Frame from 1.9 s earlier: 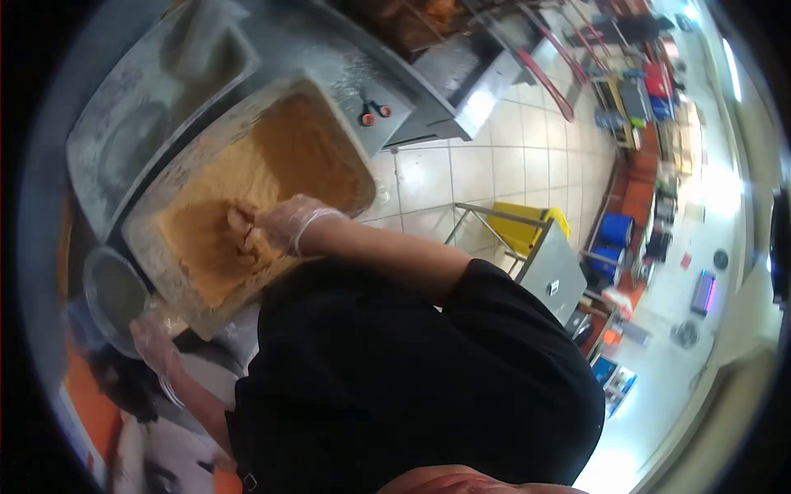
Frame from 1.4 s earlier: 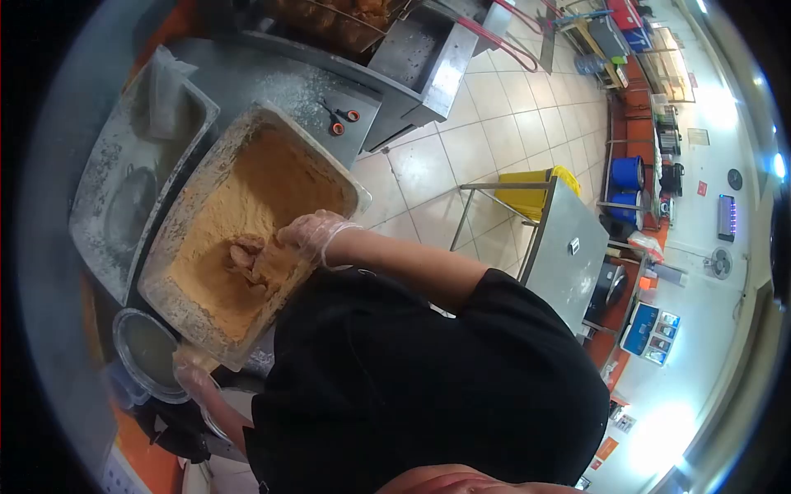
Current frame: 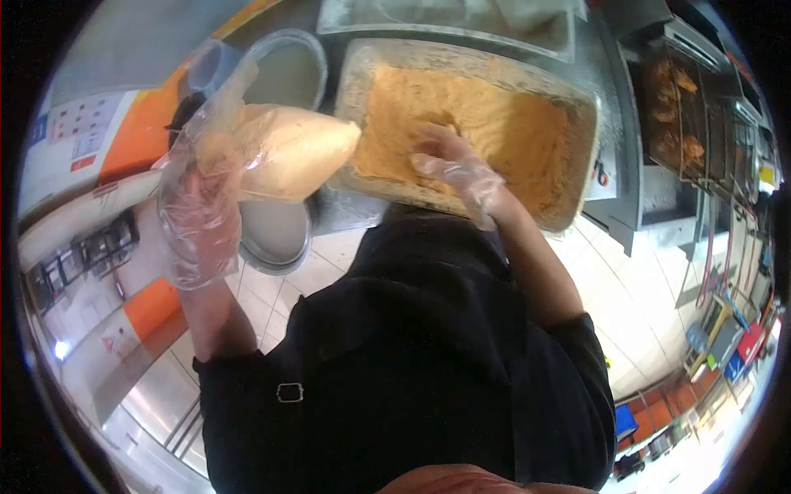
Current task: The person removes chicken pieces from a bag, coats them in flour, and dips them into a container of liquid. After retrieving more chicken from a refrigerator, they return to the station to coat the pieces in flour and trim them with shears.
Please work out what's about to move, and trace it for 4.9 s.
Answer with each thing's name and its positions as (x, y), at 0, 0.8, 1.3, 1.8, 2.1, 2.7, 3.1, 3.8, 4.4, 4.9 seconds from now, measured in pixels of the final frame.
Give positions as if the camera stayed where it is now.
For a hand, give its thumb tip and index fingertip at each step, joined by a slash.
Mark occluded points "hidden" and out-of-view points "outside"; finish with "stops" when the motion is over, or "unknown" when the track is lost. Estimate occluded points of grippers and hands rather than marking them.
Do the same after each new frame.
clear plastic bag of seasoned flour: (274, 151) (523, 183) (514, 175) (500, 179) (505, 180) (506, 170) (508, 165) (489, 145) (488, 172) (409, 174)
left hand: (234, 171)/(222, 138) (489, 204)/(488, 168) (432, 191)/(434, 182) (426, 203)/(426, 200) (433, 201)/(432, 196) (440, 193)/(438, 186) (469, 183)/(463, 172) (495, 170)/(498, 159) (477, 215)/(469, 208) (395, 232)/(392, 221)
right hand: (420, 161)/(420, 136) (571, 193)/(541, 186) (570, 181)/(548, 175) (555, 186)/(539, 183) (563, 190)/(549, 181) (557, 180)/(544, 168) (549, 172)/(534, 160) (506, 162)/(497, 159) (501, 169)/(510, 161) (445, 147)/(462, 162)

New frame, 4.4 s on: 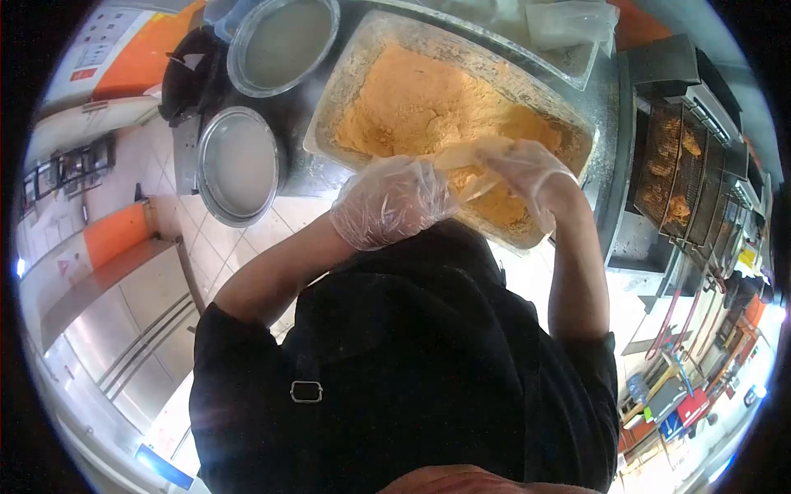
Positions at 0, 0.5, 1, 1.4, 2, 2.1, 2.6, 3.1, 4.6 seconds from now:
clear plastic bag of seasoned flour: (467, 168) (397, 150) (261, 106) (266, 107) (293, 94) (304, 102) (307, 103) (303, 106) (292, 100)
left hand: (443, 208)/(438, 198) (356, 204)/(356, 192) (239, 155)/(233, 145) (244, 147)/(248, 138) (279, 125)/(283, 120) (283, 118)/(286, 113) (292, 104)/(297, 95) (290, 117)/(285, 120) (435, 127)/(424, 114)
right hand: (481, 170)/(492, 166) (429, 132)/(443, 153) (252, 78)/(271, 73) (266, 83)/(279, 87) (302, 87)/(313, 80) (318, 89)/(330, 78) (483, 130)/(485, 147) (503, 158)/(501, 167) (434, 144)/(458, 117)

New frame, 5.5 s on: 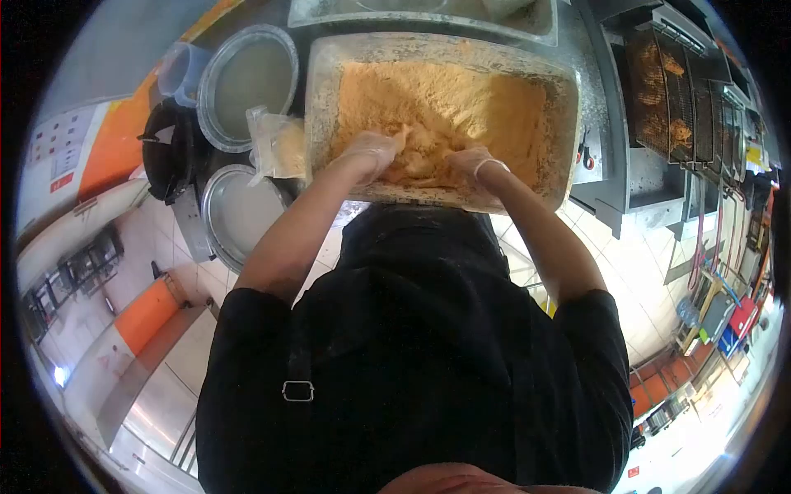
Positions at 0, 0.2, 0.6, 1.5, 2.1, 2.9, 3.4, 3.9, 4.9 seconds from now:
pile of raw chicken pieces: (420, 151) (417, 157) (409, 168) (420, 150) (417, 162) (419, 162) (422, 170) (413, 163) (395, 156)
left hand: (413, 143)/(399, 150) (420, 139)/(408, 139) (409, 138)/(407, 152) (400, 140)/(396, 150) (395, 162)/(394, 166) (394, 165)/(393, 162) (422, 163)/(418, 176) (405, 149)/(402, 159) (389, 135)/(382, 137)
right hand: (439, 158)/(445, 160) (416, 148)/(432, 141) (418, 168)/(422, 141) (416, 150)/(421, 140) (413, 173)/(411, 155) (422, 170)/(437, 147) (403, 173)/(408, 172) (413, 170)/(419, 162) (406, 176)/(408, 171)

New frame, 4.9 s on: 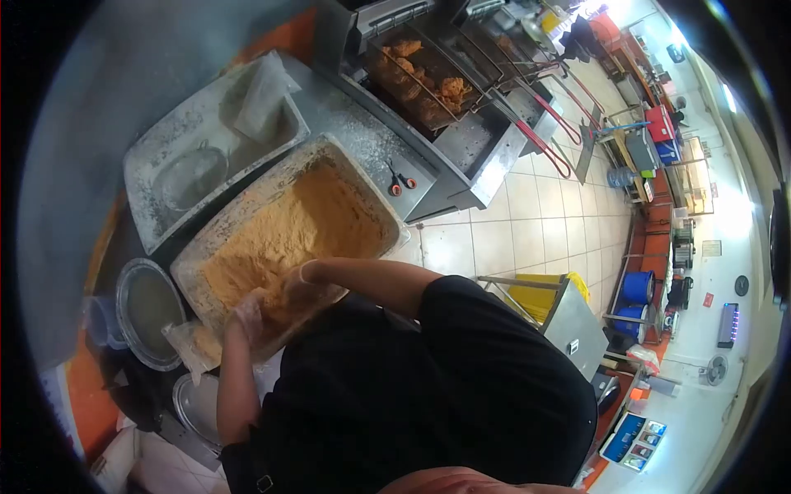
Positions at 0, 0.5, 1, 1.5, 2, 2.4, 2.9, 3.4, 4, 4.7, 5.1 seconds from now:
pile of raw chicken pieces: (274, 300) (278, 286) (276, 289) (280, 292) (270, 294) (279, 295) (280, 291) (284, 298) (290, 290) (270, 290) (268, 296)
left hand: (263, 288)/(263, 292) (269, 290)/(265, 295) (278, 293)/(273, 292) (284, 299)/(274, 288) (263, 300)/(259, 300) (273, 301)/(271, 295) (270, 269)/(286, 276) (278, 288)/(284, 293) (281, 296)/(283, 305) (260, 298)/(256, 306) (269, 317)/(266, 324)
right hand: (281, 311)/(284, 306) (287, 301)/(291, 287) (286, 308)/(285, 298) (295, 298)/(287, 286) (290, 296)/(285, 283) (293, 306)/(289, 296) (287, 299)/(286, 291) (290, 308)/(286, 296) (298, 299)/(296, 289) (292, 292)/(289, 284) (310, 286)/(306, 285)

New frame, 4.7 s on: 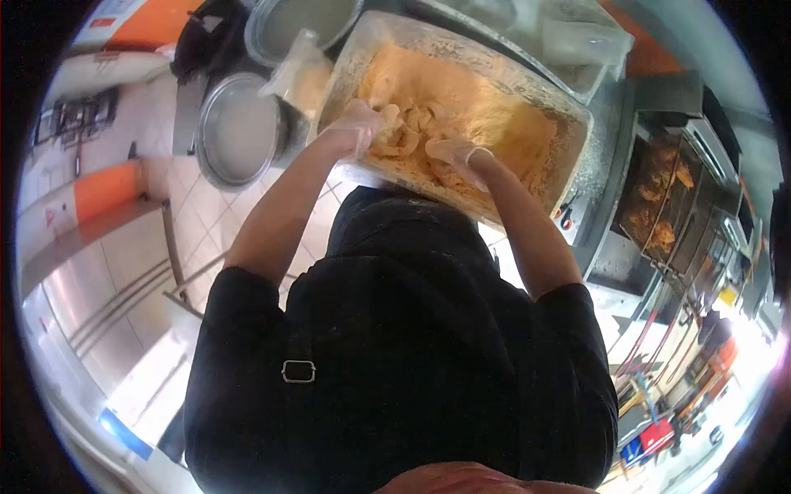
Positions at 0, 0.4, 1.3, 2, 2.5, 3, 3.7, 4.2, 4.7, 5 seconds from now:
pile of raw chicken pieces: (412, 126) (405, 132) (390, 123) (411, 132) (420, 135) (399, 131) (407, 132) (435, 137) (461, 159) (461, 159)
left hand: (399, 119)/(384, 119) (384, 138)/(371, 137) (369, 149)/(372, 138) (359, 150)/(352, 147) (395, 139)/(383, 133) (404, 145)/(409, 134) (402, 146)/(407, 144) (438, 143)/(418, 156) (381, 106)/(385, 95) (410, 116)/(419, 109)
right hand: (423, 152)/(425, 144) (436, 167)/(433, 162) (425, 167)/(437, 162) (447, 165)/(453, 160) (452, 168)/(445, 156) (416, 149)/(417, 143) (415, 154)/(412, 152) (435, 151)/(435, 148) (571, 225)/(569, 226) (565, 216)/(572, 218)

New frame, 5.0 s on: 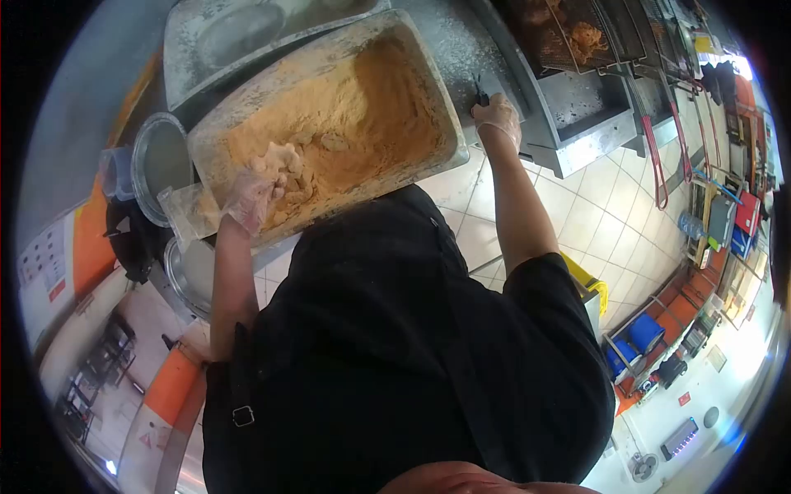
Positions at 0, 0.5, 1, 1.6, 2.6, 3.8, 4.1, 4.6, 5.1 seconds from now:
black and orange kitchen shears: (481, 98) (496, 106) (396, 180) (337, 189) (320, 189) (313, 181) (312, 180) (308, 194) (319, 173)
large flour-coated chicken piece: (281, 159) (274, 148) (292, 140) (291, 133) (299, 155) (287, 155) (287, 151) (284, 165) (296, 163)
left hand: (270, 172)/(274, 159) (256, 165)/(271, 147) (284, 152)/(293, 148) (269, 173)/(287, 156) (290, 184)/(293, 172) (277, 178)/(273, 166) (279, 167)/(274, 153) (291, 176)/(292, 154) (297, 180)/(302, 160)
right hand: (482, 108)/(492, 103) (497, 118)/(494, 116) (416, 198)/(382, 191) (346, 220)/(328, 201) (325, 214)/(310, 202) (313, 199)/(304, 195) (310, 200)/(301, 198) (324, 224)/(302, 214) (324, 195)/(305, 189)

